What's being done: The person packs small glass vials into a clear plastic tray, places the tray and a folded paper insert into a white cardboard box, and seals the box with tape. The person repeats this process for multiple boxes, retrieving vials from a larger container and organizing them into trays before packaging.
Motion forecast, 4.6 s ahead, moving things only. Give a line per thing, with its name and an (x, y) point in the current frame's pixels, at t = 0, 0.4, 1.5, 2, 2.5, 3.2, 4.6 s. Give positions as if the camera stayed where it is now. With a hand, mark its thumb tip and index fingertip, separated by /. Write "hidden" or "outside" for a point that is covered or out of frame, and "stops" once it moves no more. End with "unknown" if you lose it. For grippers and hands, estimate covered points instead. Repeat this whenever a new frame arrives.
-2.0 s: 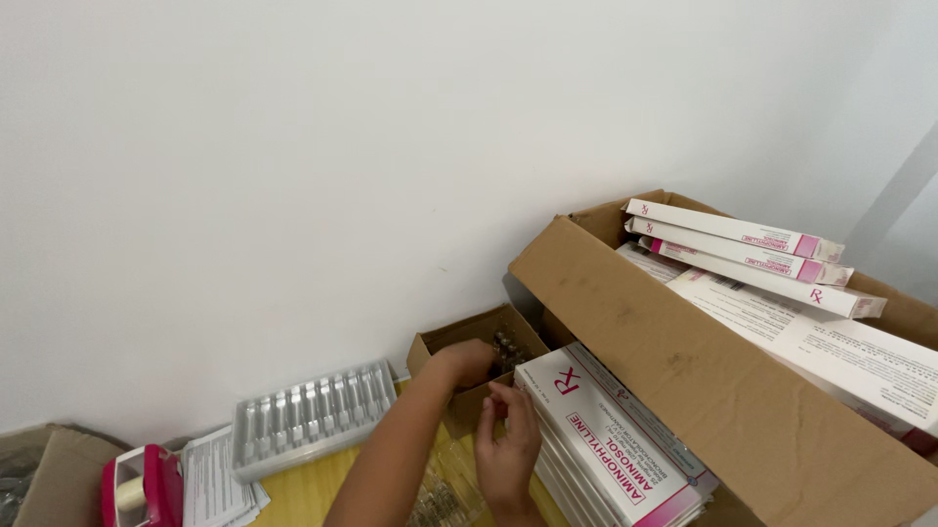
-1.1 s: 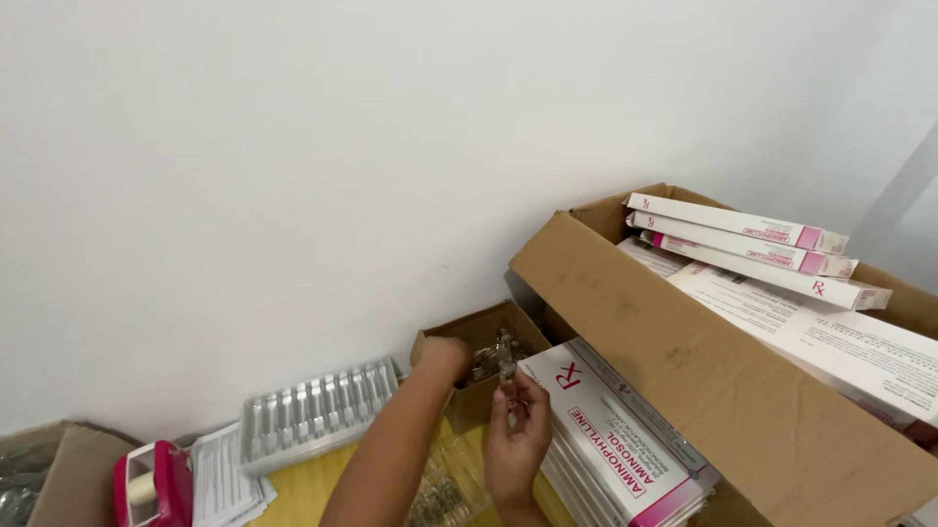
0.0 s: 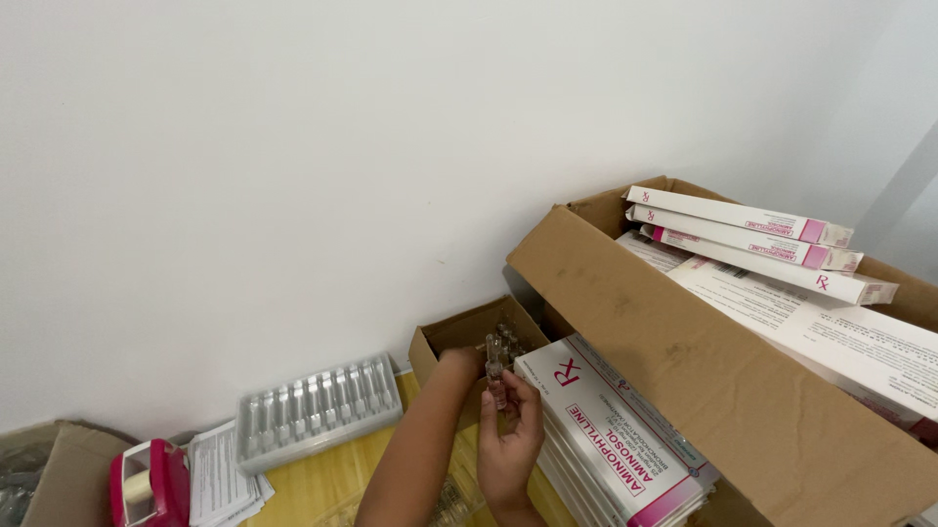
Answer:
small glass vial: (495, 373) (500, 370) (443, 490) (433, 497) hidden hidden hidden
small glass vial: hidden hidden (365, 475) (373, 472) (395, 470) (447, 482) hidden
left hand: (479, 368)/(477, 368) (478, 356)/(477, 356) (358, 486)/(383, 484) (364, 487)/(391, 489) (383, 496)/(405, 492) outside/(374, 483) outside
right hand: (487, 395)/(502, 373) (491, 396)/(506, 371) (447, 503)/(449, 479) (445, 504)/(449, 496) (415, 495)/(421, 468) (444, 487)/(452, 474) outside

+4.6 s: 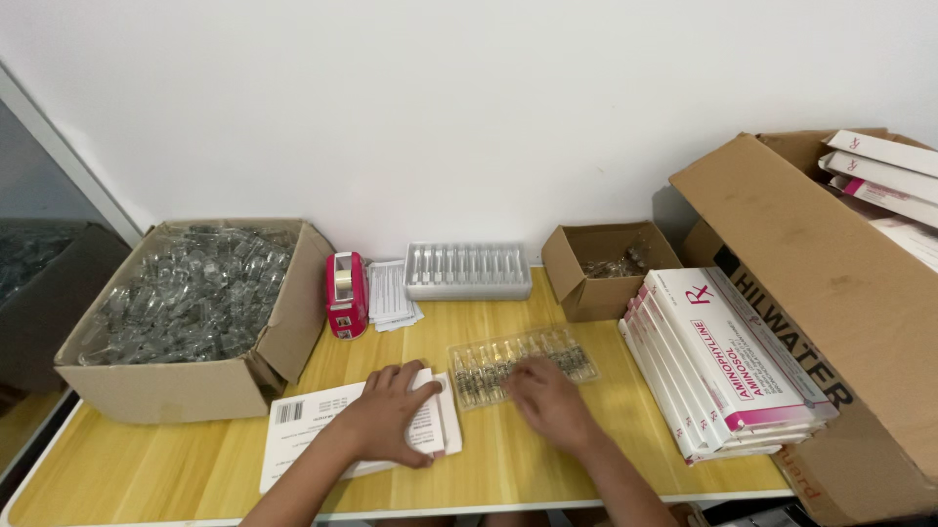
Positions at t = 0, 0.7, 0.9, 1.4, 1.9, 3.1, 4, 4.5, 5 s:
white cardboard medicine box: (356, 427) (404, 377) (407, 365) (369, 356) (362, 368) (415, 384) (417, 373) (394, 385) (368, 418)
left hand: (424, 467)/(436, 385) (459, 416)/(430, 349) (459, 398)/(412, 335) (429, 395)/(347, 329) (402, 380)/(328, 336) (475, 414)/(372, 334) (458, 419)/(416, 360) (446, 447)/(397, 403) (448, 446)/(441, 375)
right hand: (506, 389)/(508, 388) (473, 419)/(481, 415) (470, 413)/(473, 400) (427, 410)/(415, 397) (377, 370)/(365, 339) (353, 327)/(372, 319) (403, 316)/(406, 321) (424, 383)/(428, 387) (466, 341)/(457, 322)

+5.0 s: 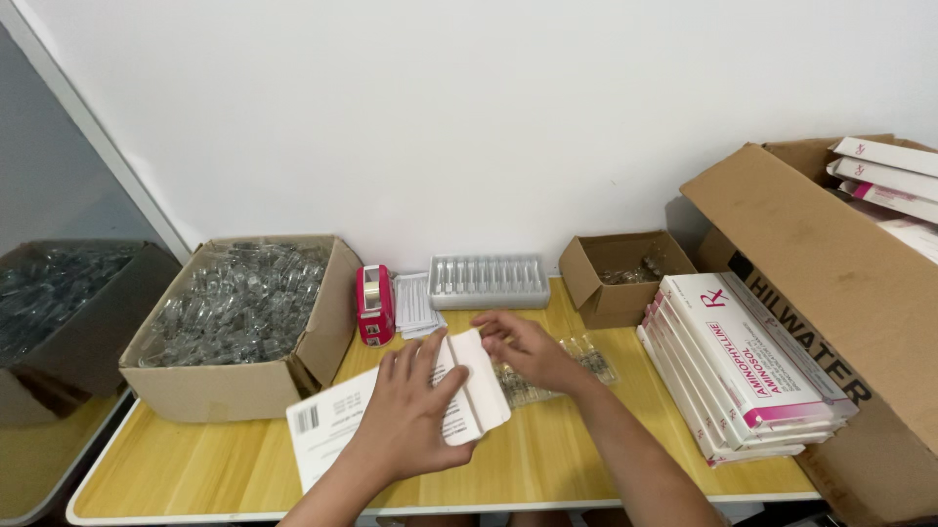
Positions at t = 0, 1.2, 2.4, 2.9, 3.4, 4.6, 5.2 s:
white cardboard medicine box: (393, 413) (360, 407) stops
folded paper insert: hidden (413, 290) (510, 318) (509, 310) (526, 318) (544, 357) (523, 351)
left hand: (468, 441)/(460, 374) (410, 304)/(409, 311) (491, 285)/(489, 266) (500, 323)/(474, 294) (511, 334)/(503, 316) (508, 371)/(517, 345) (509, 357)/(514, 338)
right hand: (483, 344)/(474, 327) (505, 324)/(502, 321) (518, 318)/(514, 321) (518, 323)/(524, 314) (532, 320)/(522, 322) (573, 317)/(560, 323) (550, 335)/(537, 332)

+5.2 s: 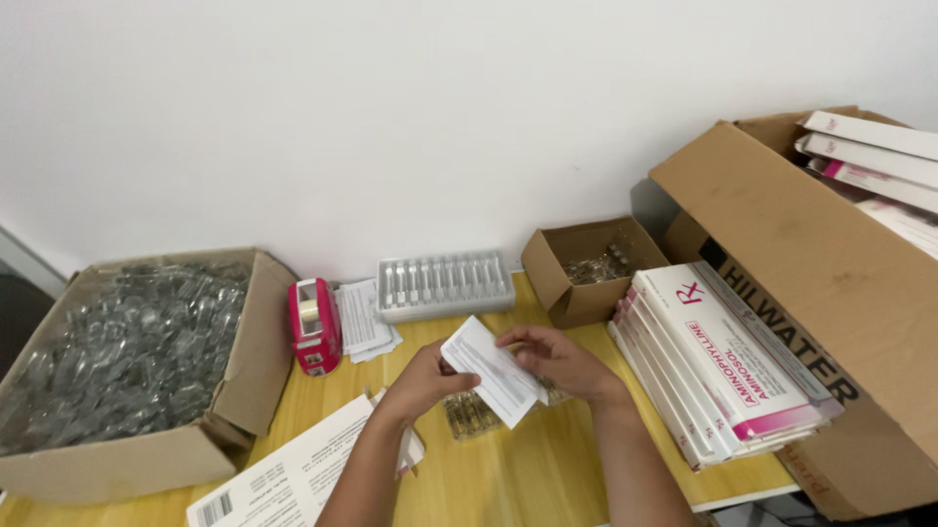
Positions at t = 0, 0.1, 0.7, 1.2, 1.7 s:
white cardboard medicine box: (302, 473) (302, 473) (302, 473) (316, 503) (335, 498)
folded paper insert: (492, 370) (495, 370) (503, 382) (487, 391) (469, 398)
left hand: (479, 381)/(481, 355) (479, 377)/(476, 339) (401, 446)/(390, 377) (382, 524)/(389, 417) (394, 523)/(426, 441)
right hand: (521, 350)/(506, 345) (509, 358)/(500, 335) (512, 361)/(493, 350) (513, 445)/(475, 388) (489, 439)/(460, 394)

